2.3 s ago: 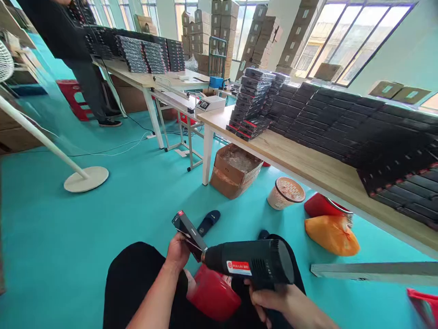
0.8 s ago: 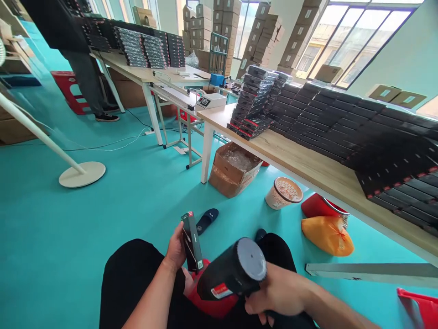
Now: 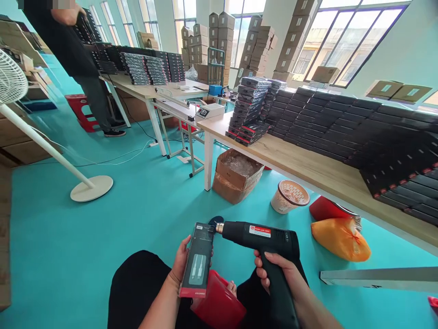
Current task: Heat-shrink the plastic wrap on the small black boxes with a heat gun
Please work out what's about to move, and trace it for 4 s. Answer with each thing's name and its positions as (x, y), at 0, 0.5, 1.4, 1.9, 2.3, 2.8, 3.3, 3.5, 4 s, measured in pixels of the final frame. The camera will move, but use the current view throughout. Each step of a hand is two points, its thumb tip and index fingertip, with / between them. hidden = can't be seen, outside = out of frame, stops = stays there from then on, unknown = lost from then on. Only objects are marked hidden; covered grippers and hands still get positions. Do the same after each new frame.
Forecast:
black heat gun: (266, 241) (229, 252) (241, 256) (235, 250) (241, 225) (229, 279) (243, 268) (244, 251) (231, 244)
small black cable box: (198, 260) (198, 241) (198, 249) (194, 247) (195, 251) (188, 241) (192, 241) (192, 242) (197, 249)
left hand: (194, 235)/(211, 239) (192, 234)/(202, 236) (190, 234)/(201, 235) (186, 236)/(195, 233) (190, 235)/(200, 235) (181, 233)/(193, 229) (180, 232)/(191, 226) (183, 233)/(192, 230) (191, 235)/(201, 234)
right hand: (262, 252)/(255, 254) (233, 287)/(233, 285) (253, 284)/(250, 277) (232, 284)/(237, 292) (245, 256)/(242, 251) (237, 310)/(244, 314) (237, 307)/(243, 310) (239, 286)/(242, 290) (242, 275)/(242, 274)

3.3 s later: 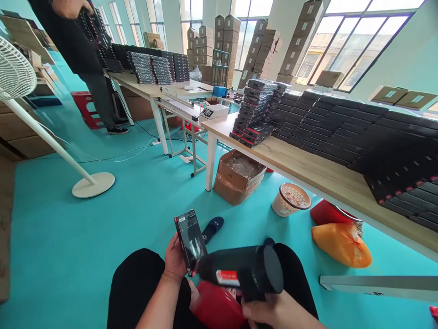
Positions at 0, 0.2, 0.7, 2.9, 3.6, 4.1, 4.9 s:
black heat gun: (244, 271) (245, 253) (233, 246) (236, 253) (262, 249) (262, 266) (263, 239)
small black cable box: (191, 241) (191, 243) (196, 250) (177, 246) (187, 241) (190, 243) (200, 254)
left hand: (179, 232)/(190, 226) (182, 233)/(192, 230) (191, 235)/(200, 234) (178, 240)/(181, 236) (182, 243)/(183, 231) (184, 243)/(187, 236) (196, 246)/(200, 240)
right hand: (238, 310)/(244, 314) (240, 288)/(242, 293) (243, 278)/(243, 276) (233, 275)/(231, 276) (262, 273)/(254, 272) (259, 295)/(255, 297) (260, 259)/(253, 258)

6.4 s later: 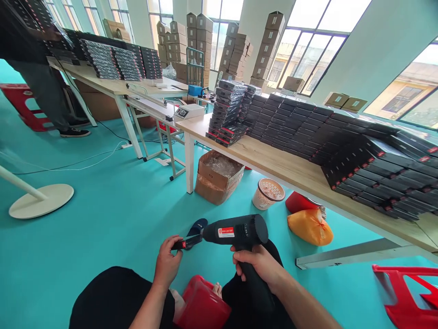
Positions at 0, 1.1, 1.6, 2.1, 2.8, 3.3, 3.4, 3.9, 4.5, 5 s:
black heat gun: (240, 234) (241, 231) (228, 235) (240, 227) (237, 255) (241, 258) (240, 262) (229, 222) (219, 233) (243, 249)
small black cable box: (185, 242) (186, 243) (180, 245) (183, 250) (177, 251) (174, 253) (174, 253) (182, 263) (184, 270) (169, 257)
left hand: (182, 251)/(184, 240) (180, 249)/(183, 239) (179, 249)/(182, 239) (177, 251)/(181, 242) (168, 249)/(172, 243) (165, 249)/(169, 246) (164, 247)/(169, 245) (178, 242)/(190, 242) (182, 243)/(192, 249) (159, 249)/(164, 248)
right hand: (238, 256)/(236, 253) (242, 250)/(238, 248) (228, 260)/(225, 256) (236, 245)/(233, 246) (237, 282)/(234, 283) (236, 286)/(232, 289) (238, 292)/(234, 295) (224, 240)/(222, 242) (218, 253)/(217, 252) (238, 279)/(234, 278)

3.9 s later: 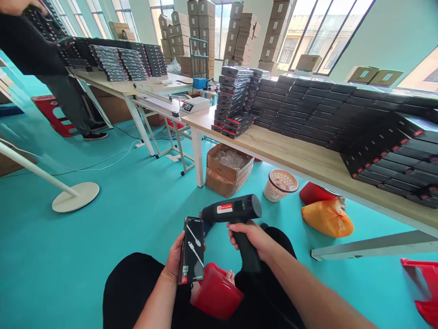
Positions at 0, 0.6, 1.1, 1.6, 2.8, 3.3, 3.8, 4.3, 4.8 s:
black heat gun: (235, 213) (225, 223) (250, 238) (228, 253) (242, 217) (233, 225) (248, 253) (246, 256) (244, 250)
small black cable box: (192, 250) (195, 257) (181, 245) hidden (196, 242) (192, 245) (189, 243) (185, 252) (188, 250)
left hand: (188, 232)/(199, 232) (191, 232)/(202, 238) (171, 238)/(176, 237) unknown
right hand: (230, 230)/(229, 232) (224, 242)/(223, 241) (245, 266)/(241, 265) (235, 278)/(234, 279) (241, 238)/(240, 236) (235, 249)/(233, 245) (249, 286)/(245, 284) (254, 285)/(251, 280) (257, 284)/(253, 277)

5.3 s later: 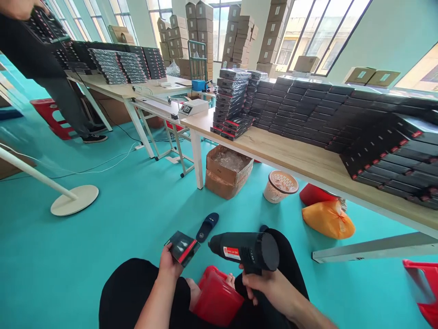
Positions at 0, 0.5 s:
black heat gun: (246, 250) (240, 230)
small black cable box: (183, 248) (183, 264)
left hand: (176, 242)/(180, 235) (180, 233)/(200, 235)
right hand: (241, 278)/(240, 284) (239, 259)/(235, 255)

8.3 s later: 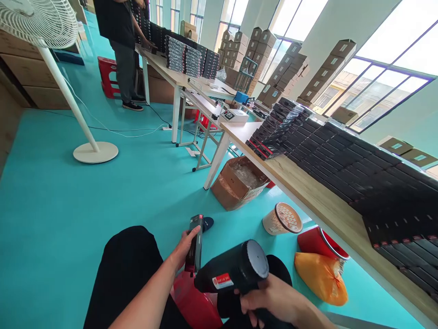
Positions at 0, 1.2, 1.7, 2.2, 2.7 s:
black heat gun: (234, 271) (264, 239) (235, 280) (240, 264) (268, 241)
small black cable box: (195, 243) (202, 248) (195, 233) (201, 232) (203, 244)
left hand: (199, 225)/(198, 233) (203, 229)/(209, 242) (189, 220)/(203, 222) (194, 224)/(200, 222) (200, 228)/(207, 236)
right hand: (244, 304)/(240, 298) (261, 250)/(251, 250) (237, 311)/(238, 307) (237, 295)/(238, 304) (265, 250)/(254, 250)

